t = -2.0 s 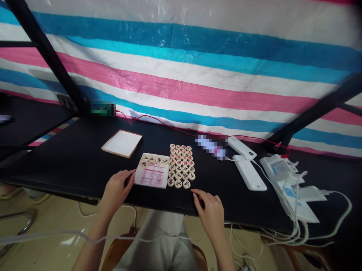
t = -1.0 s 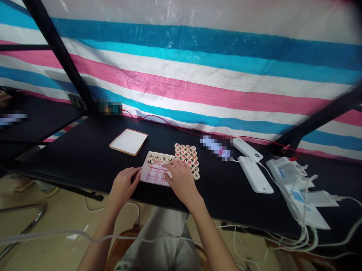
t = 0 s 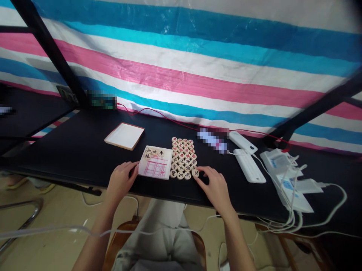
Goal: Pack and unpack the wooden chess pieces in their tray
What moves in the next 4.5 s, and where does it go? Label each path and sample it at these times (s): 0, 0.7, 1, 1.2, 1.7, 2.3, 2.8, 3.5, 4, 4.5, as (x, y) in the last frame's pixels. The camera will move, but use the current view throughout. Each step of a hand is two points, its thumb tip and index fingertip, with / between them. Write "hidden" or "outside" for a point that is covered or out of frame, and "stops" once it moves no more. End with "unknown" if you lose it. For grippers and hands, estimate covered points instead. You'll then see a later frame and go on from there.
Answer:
round wooden chess piece, black character: (161, 153) (161, 153) (161, 153) (161, 153) (161, 153) (160, 156) (183, 182) (175, 182) hidden hidden
round wooden chess piece, black character: (154, 152) (154, 152) (154, 152) (154, 152) (154, 152) (154, 152) (154, 152) (154, 152) (154, 152) (153, 161)
left hand: (138, 167)/(140, 163) (138, 170)/(139, 166) (139, 170)/(140, 166) (139, 170)/(140, 166) (138, 170)/(140, 166) (134, 173)/(135, 162) (133, 179)/(135, 170) (134, 183)/(137, 173) stops
right hand: (196, 175)/(195, 170) (198, 180)/(199, 179) (198, 180)/(198, 178) (199, 181)/(199, 179) (168, 162)/(166, 155) (160, 156)/(161, 152) (186, 187)/(187, 180) (179, 188)/(175, 181) (172, 178)/(168, 170) (156, 163)/(157, 159)

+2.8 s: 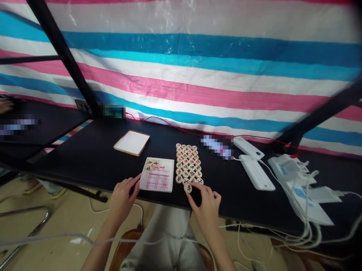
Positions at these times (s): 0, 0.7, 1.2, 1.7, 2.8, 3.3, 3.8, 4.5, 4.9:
round wooden chess piece, black character: (188, 187) (180, 187) hidden hidden (179, 187) stops
round wooden chess piece, black character: (156, 163) (156, 163) (156, 163) (158, 166) (186, 190) stops
round wooden chess piece, black character: (149, 168) (149, 168) (149, 168) (149, 168) (149, 168) (149, 168) (151, 172) (166, 175) (193, 193)
right hand: (190, 192)/(191, 185) (184, 194)/(180, 186) (177, 183)/(173, 175) (161, 168)/(162, 164) (190, 195)/(191, 194) (184, 188)/(185, 186) (153, 173)/(153, 172) (166, 178)/(167, 174) (196, 198)/(195, 194)

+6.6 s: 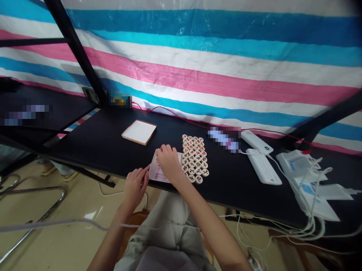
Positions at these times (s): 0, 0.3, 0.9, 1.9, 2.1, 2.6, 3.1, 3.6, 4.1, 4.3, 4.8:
white square tray: (162, 168) (162, 168) (162, 168) (162, 168) (167, 166) (162, 152) (171, 139) (169, 139) (149, 136) stops
folded paper chessboard with red lines: (161, 173) (161, 173) (161, 173) (161, 173) (161, 173) (161, 173) (161, 173) (161, 173) (161, 173) (161, 173) (150, 138)
round wooden chess piece, black character: (158, 153) (159, 154) (215, 186) (207, 179) stops
left hand: (148, 174)/(151, 166) (148, 173)/(151, 166) (148, 174)/(150, 166) (148, 173)/(150, 166) (149, 172)/(150, 166) (147, 157)/(147, 151) (158, 142)/(158, 139) (156, 142)/(154, 141) (140, 139)/(140, 141) (136, 137)/(136, 137) (136, 136)/(136, 135)
right hand: (160, 155)/(159, 154) (160, 156)/(160, 156) (216, 188)/(216, 184) (211, 186)/(210, 184) (211, 186)/(209, 183) (217, 187)/(215, 180) (219, 187)/(215, 181) (220, 187)/(215, 182) (209, 141)/(203, 139) (160, 129)/(156, 128) (150, 135)/(151, 128)

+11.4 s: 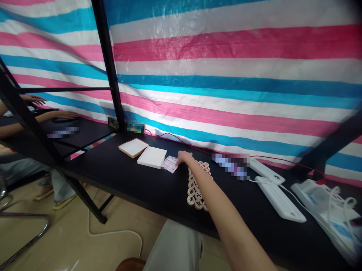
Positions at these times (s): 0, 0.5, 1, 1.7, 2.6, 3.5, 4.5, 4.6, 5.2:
white square tray: (152, 157) (152, 157) (152, 157) (152, 157) (172, 157) stops
folded paper chessboard with red lines: (170, 163) (172, 148) (156, 155) (165, 158) (173, 157) (173, 158) stops
round wooden chess piece, red character: (206, 165) (206, 165) (206, 165) (206, 165) (206, 165) hidden (206, 164) (207, 164) (171, 150)
right hand: (176, 167)/(177, 159) (178, 149)/(178, 146) (161, 156)/(162, 152) (168, 162)/(169, 156) (177, 160)/(177, 154) (178, 160)/(178, 147) (208, 167)/(205, 163) (208, 166)/(206, 163) (170, 153)/(170, 150)

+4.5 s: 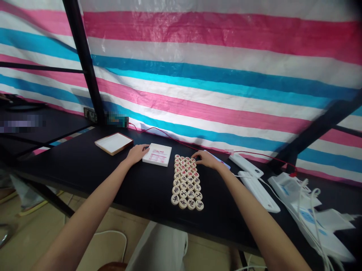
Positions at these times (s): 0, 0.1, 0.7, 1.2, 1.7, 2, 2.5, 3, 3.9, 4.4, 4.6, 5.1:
round wooden chess piece, red character: (193, 160) (193, 160) (156, 146) (152, 145) stops
round wooden chess piece, red character: (187, 160) (187, 160) (187, 160) (187, 160) (187, 160) (187, 159) (188, 154) (160, 148) stops
round wooden chess piece, red character: (182, 159) (182, 159) (182, 159) (182, 159) (182, 159) (182, 159) (182, 159) (182, 158) (182, 157) (182, 154) (174, 148) (167, 148)
right hand: (194, 163)/(191, 159) (195, 162)/(193, 159) (155, 149)/(156, 146) (154, 146)/(155, 145) (186, 155)/(184, 153) (189, 161)/(189, 158) (187, 156)/(187, 154) (160, 150)/(160, 147) (181, 156)/(179, 153) (182, 155)/(183, 153) (174, 150)/(176, 147) (169, 150)/(167, 147)

